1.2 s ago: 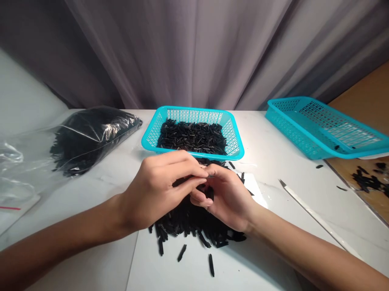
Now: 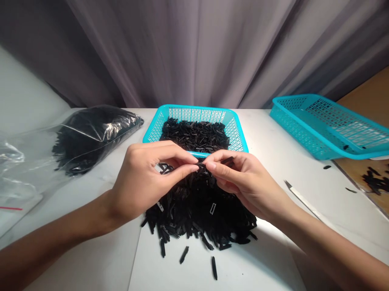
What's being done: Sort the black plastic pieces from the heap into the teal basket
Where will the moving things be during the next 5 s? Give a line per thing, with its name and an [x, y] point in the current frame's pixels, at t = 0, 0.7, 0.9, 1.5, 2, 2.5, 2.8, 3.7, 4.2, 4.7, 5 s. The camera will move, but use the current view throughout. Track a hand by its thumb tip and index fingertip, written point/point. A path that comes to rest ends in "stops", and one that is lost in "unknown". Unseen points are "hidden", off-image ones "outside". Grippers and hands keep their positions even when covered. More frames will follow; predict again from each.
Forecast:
left hand: [196, 165]/[196, 165] [196, 164]/[195, 163] [196, 162]/[195, 159] [204, 176]/[210, 168] [199, 184]/[208, 192] [195, 171]/[197, 176] [195, 166]/[197, 165] [195, 163]/[197, 164] [195, 164]/[197, 159] [200, 179]/[208, 168] [201, 178]/[204, 165]
right hand: [205, 162]/[206, 169] [203, 165]/[204, 170] [214, 141]/[214, 146] [211, 139]/[195, 174] [197, 156]/[209, 184] [200, 172]/[201, 176] [201, 169]/[201, 171] [205, 164]/[206, 170] [216, 144]/[215, 146] [193, 175]/[191, 181] [198, 172]/[200, 179]

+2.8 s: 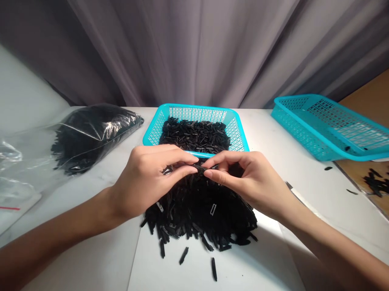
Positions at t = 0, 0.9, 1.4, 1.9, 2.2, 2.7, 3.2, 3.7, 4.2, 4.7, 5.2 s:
small black plastic piece: hidden hidden hidden hidden [196, 174] [203, 167] [202, 168] [205, 166] hidden hidden hidden
left hand: [195, 167]/[197, 166] [196, 164]/[198, 165] [196, 165]/[197, 159] [201, 181]/[209, 169] [202, 179]/[205, 166] [200, 170]/[199, 168] [199, 171]/[198, 166] [200, 170]/[200, 168] [190, 141]/[189, 127] [201, 174]/[204, 174] [199, 166]/[198, 166]
right hand: [201, 170]/[202, 172] [206, 165]/[207, 171] [217, 145]/[216, 146] [194, 176]/[192, 182] [198, 173]/[201, 180] [207, 167]/[208, 174] [206, 169]/[206, 171] [208, 168]/[209, 176] [219, 142]/[202, 156] [205, 157]/[202, 175] [201, 165]/[201, 169]

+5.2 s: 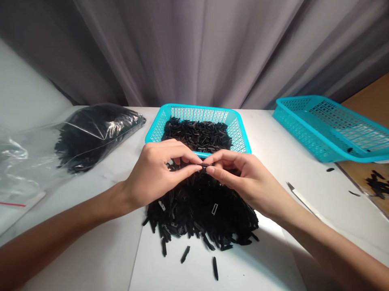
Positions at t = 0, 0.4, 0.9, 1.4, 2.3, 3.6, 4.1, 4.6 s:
left hand: [201, 165]/[201, 165] [203, 167]/[200, 165] [203, 168]/[198, 167] [191, 147]/[192, 135] [200, 167]/[202, 167] [199, 160]/[207, 178] [206, 174]/[211, 169] [210, 177]/[210, 165]
right hand: [204, 165]/[204, 169] [204, 168]/[205, 169] [205, 167]/[206, 168] [219, 144]/[202, 157] [204, 162]/[195, 170] [208, 158]/[217, 181] [205, 160]/[214, 181] [204, 163]/[211, 183]

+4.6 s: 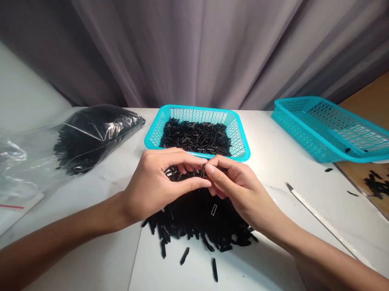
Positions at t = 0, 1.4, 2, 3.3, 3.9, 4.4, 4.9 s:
left hand: [209, 178]/[209, 166] [190, 144]/[185, 128] [200, 164]/[203, 161] [197, 163]/[199, 161] [198, 164]/[199, 162] [198, 164]/[197, 161] [200, 164]/[199, 167]
right hand: [203, 164]/[210, 184] [206, 154]/[209, 171] [205, 158]/[213, 182] [209, 161]/[207, 163] [209, 161]/[209, 164] [209, 161]/[210, 167] [209, 160]/[213, 174]

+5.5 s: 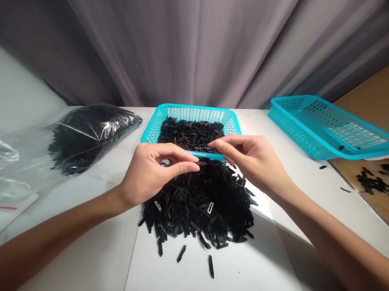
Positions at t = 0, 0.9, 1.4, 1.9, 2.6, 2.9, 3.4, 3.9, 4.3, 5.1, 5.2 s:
left hand: [199, 165]/[197, 162] [197, 165]/[195, 166] [188, 148]/[185, 128] [196, 174]/[203, 176] [194, 167]/[198, 163] [197, 168]/[196, 162] [192, 164]/[193, 163] [192, 164]/[192, 163] [195, 162]/[193, 162] [195, 166]/[200, 165] [194, 164]/[198, 162]
right hand: [210, 141]/[210, 151] [206, 162]/[207, 174] [219, 140]/[201, 151] [205, 155]/[195, 165] [197, 167]/[193, 160] [199, 166]/[198, 161] [201, 164]/[200, 160] [202, 165]/[201, 161] [203, 162]/[201, 161] [201, 165]/[195, 153] [201, 166]/[195, 153]

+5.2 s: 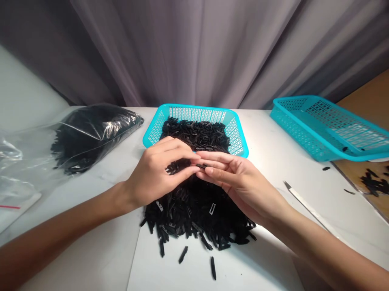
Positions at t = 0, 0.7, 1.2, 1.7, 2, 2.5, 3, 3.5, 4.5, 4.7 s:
left hand: [197, 164]/[201, 162] [196, 162]/[195, 162] [197, 162]/[194, 162] [195, 158]/[191, 157] [188, 148]/[187, 134] [197, 167]/[197, 170] [193, 166]/[198, 169] [192, 168]/[197, 169] [192, 166]/[196, 165] [192, 167]/[196, 163]
right hand: [204, 167]/[198, 153] [205, 165]/[201, 162] [204, 163]/[200, 164] [204, 163]/[199, 161] [206, 165]/[196, 154] [205, 169]/[197, 147] [200, 171]/[201, 168] [200, 172]/[198, 170] [204, 166]/[200, 166] [204, 166]/[201, 166]

